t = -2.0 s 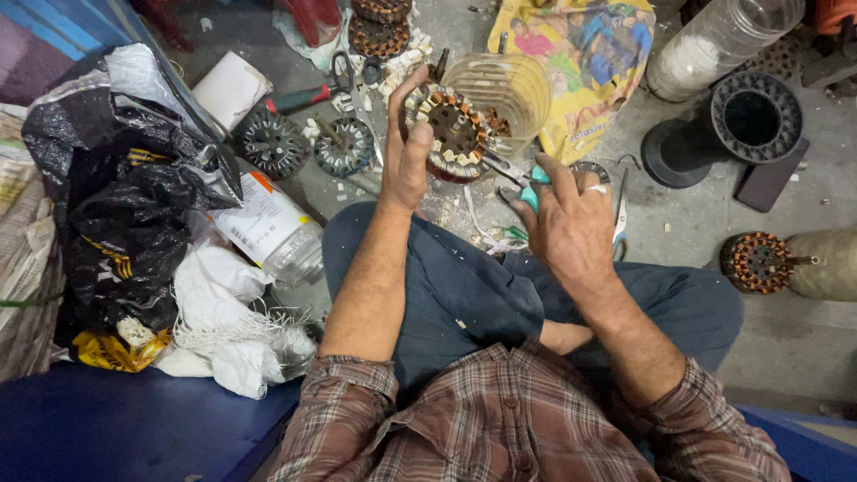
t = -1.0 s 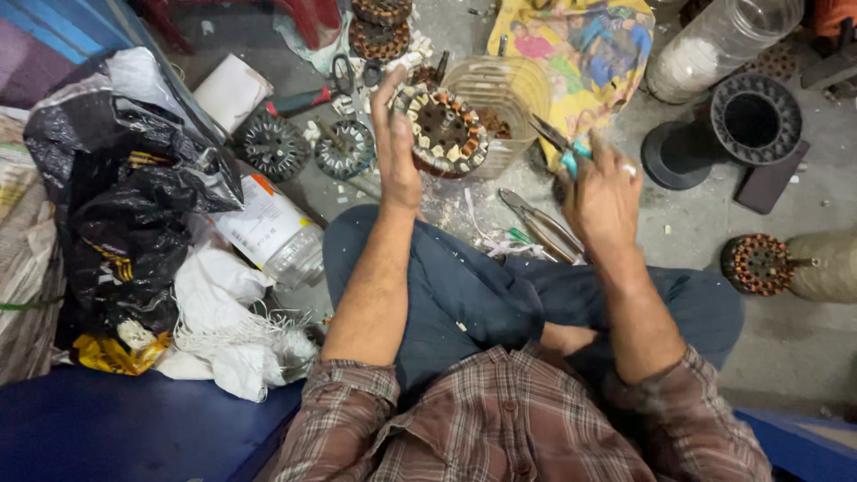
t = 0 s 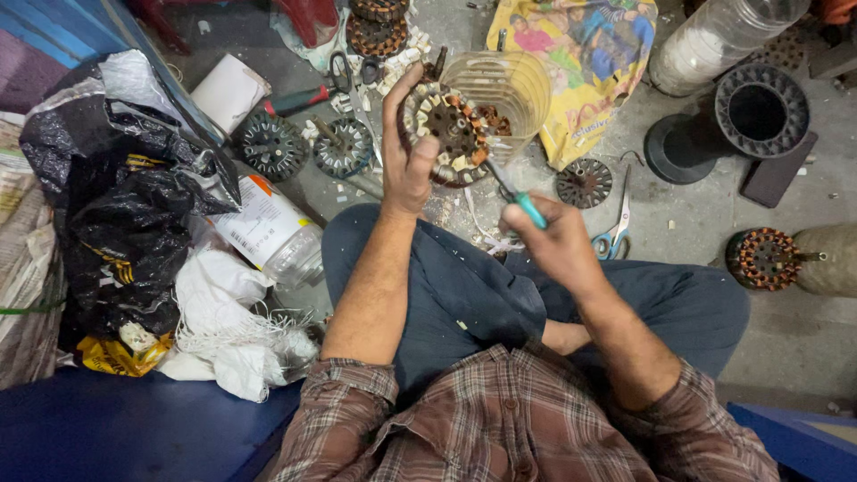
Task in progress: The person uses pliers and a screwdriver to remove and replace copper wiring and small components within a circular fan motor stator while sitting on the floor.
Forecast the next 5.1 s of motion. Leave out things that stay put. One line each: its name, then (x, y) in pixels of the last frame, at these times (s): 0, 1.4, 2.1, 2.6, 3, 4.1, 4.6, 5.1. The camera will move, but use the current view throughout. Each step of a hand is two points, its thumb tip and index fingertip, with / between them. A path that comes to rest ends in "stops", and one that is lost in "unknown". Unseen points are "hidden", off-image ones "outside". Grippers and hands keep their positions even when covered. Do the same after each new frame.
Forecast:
teal-handled pliers: (520, 198) (524, 181) (546, 178) (543, 153) (530, 173) (567, 137) (527, 172) (518, 206)
small copper wire coil: hidden (470, 142) (543, 109) hidden hidden hidden hidden hidden
left hand: (430, 140)/(415, 69) (391, 114)/(401, 68) (423, 139)/(408, 65) (387, 108)/(393, 59) (396, 113)/(408, 65) (400, 112)/(397, 59) (404, 113)/(411, 63) (422, 120)/(427, 63)
right hand: (505, 210)/(504, 216) (527, 203)/(535, 177) (537, 199)/(519, 198) (540, 179)/(546, 152) (541, 196)/(542, 165) (564, 162)/(576, 139) (534, 198)/(537, 166) (515, 220)/(505, 238)

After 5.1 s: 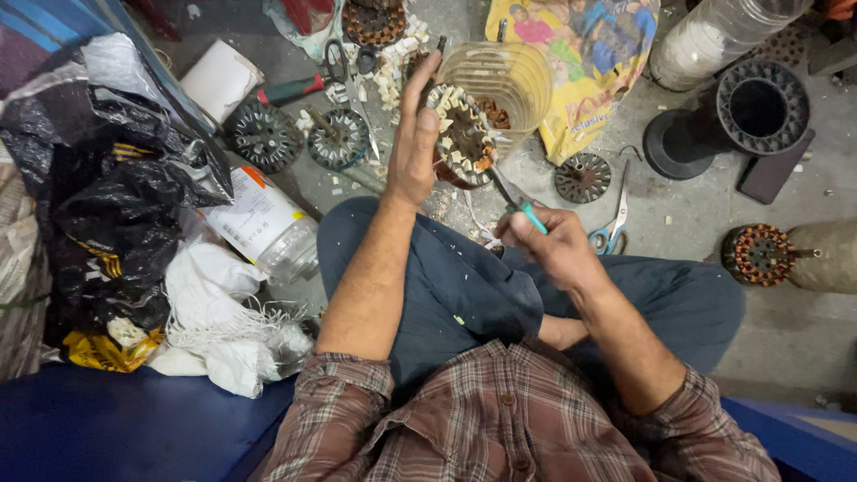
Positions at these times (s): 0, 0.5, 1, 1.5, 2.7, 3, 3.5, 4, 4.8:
round fan motor stator with white slot insulation: (459, 134) (447, 122) (440, 123) (454, 133) (452, 135) (456, 134) (468, 148) (498, 205) (515, 206)
teal-handled pliers: (520, 205) (612, 140) (543, 168) (523, 187) (534, 176) (534, 186) (562, 126) (531, 220) (593, 200)
small copper wire coil: (483, 161) (620, 67) hidden hidden hidden hidden hidden hidden hidden
small copper wire coil: hidden hidden hidden hidden (481, 154) (502, 140) (509, 83) hidden hidden
left hand: (425, 117)/(430, 59) (413, 130)/(409, 58) (389, 112)/(399, 57) (427, 119)/(434, 69) (400, 110)/(435, 67) (393, 107)/(440, 70) (445, 139)/(465, 80) (506, 219)/(500, 155) (511, 207)/(513, 179)
right hand: (516, 219)/(505, 237) (585, 154)/(575, 148) (548, 196)/(552, 169) (515, 209)/(532, 191) (535, 201)/(543, 168) (508, 195)/(513, 202) (556, 153)/(572, 139) (532, 235)/(542, 225) (518, 207)/(524, 198)

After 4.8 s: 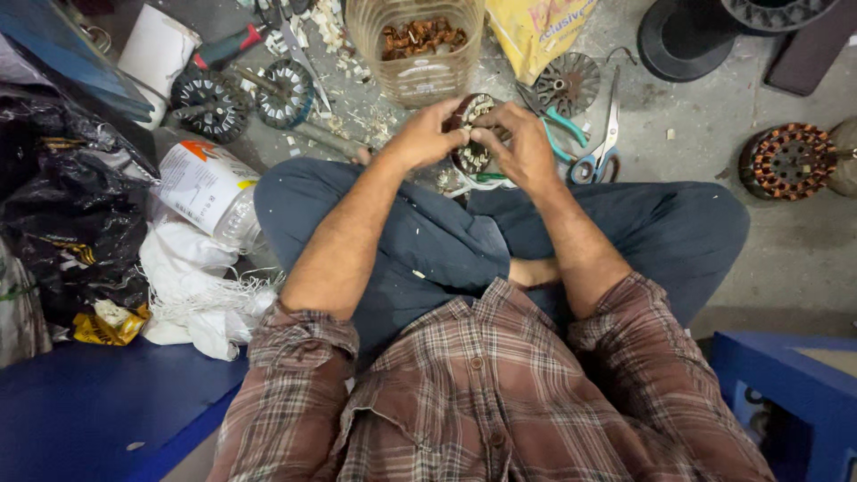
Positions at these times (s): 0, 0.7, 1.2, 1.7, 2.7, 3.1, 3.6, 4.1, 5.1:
left hand: (472, 135)/(474, 100) (447, 118)/(458, 112) (448, 110)/(457, 110) (451, 122)/(459, 112) (451, 123)/(459, 116) (446, 122)/(457, 114) (434, 123)/(445, 109) (443, 124)/(456, 85) (438, 124)/(440, 105)
right hand: (473, 134)/(479, 122) (471, 131)/(477, 115) (469, 130)/(472, 114) (472, 121)/(479, 116) (464, 124)/(473, 113) (453, 151)/(466, 120) (452, 146)/(467, 119) (466, 112)/(477, 109) (464, 125)/(476, 108)

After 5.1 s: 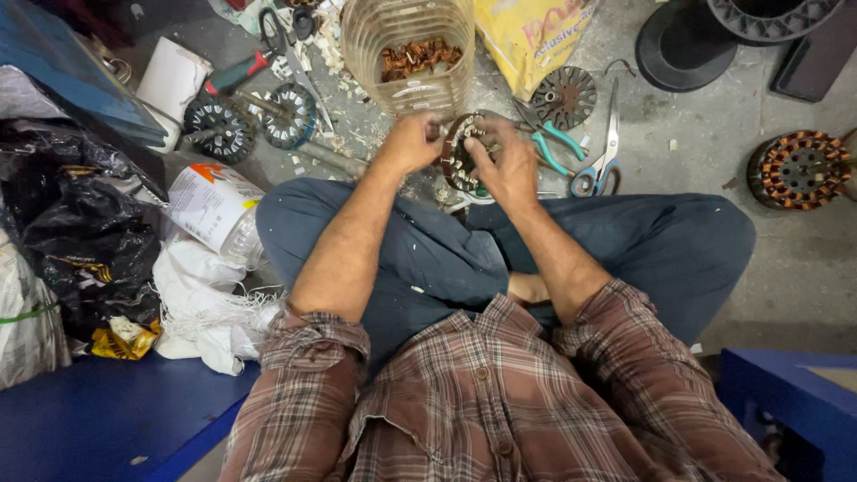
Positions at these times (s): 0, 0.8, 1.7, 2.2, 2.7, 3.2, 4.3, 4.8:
left hand: (443, 142)/(445, 124) (457, 139)/(468, 130) (446, 127)/(450, 119) (452, 133)/(465, 111) (458, 139)/(465, 130) (452, 133)/(457, 127) (450, 132)/(455, 109) (459, 138)/(468, 126)
right hand: (468, 144)/(479, 127) (469, 137)/(478, 136) (465, 162)/(472, 128) (490, 128)/(498, 123) (475, 139)/(483, 140) (463, 169)/(460, 138) (472, 136)/(474, 131) (479, 135)/(485, 133)

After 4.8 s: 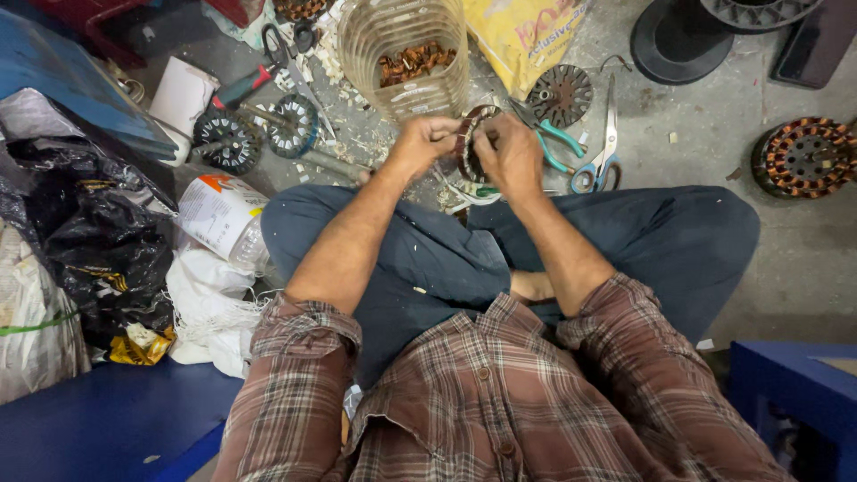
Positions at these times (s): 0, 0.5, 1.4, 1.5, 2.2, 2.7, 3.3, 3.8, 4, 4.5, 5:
left hand: (460, 139)/(469, 127) (452, 135)/(448, 130) (452, 136)/(461, 123) (452, 131)/(457, 120) (455, 146)/(467, 130) (457, 136)/(466, 131) (451, 130)/(459, 128) stops
right hand: (479, 135)/(485, 132) (485, 135)/(489, 130) (470, 159)/(468, 140) (468, 159)/(471, 141) (472, 136)/(479, 132) (475, 146)/(476, 138) (465, 139)/(472, 134) (469, 135)/(474, 133) (468, 151)/(467, 132) stops

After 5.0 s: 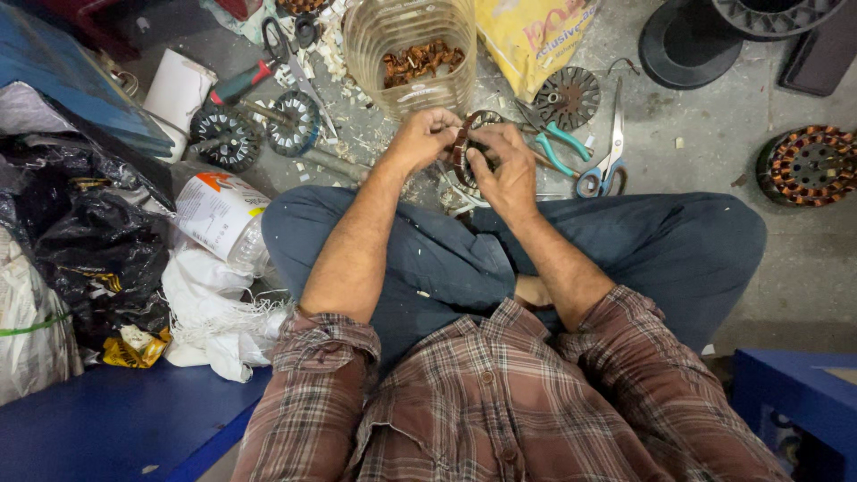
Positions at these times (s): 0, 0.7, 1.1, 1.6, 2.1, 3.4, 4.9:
right hand: (472, 153)/(472, 133) (476, 153)/(478, 125) (475, 146)/(472, 123) (473, 158)/(481, 109) (478, 140)/(480, 120) (472, 155)/(483, 123) (469, 162)/(470, 139)

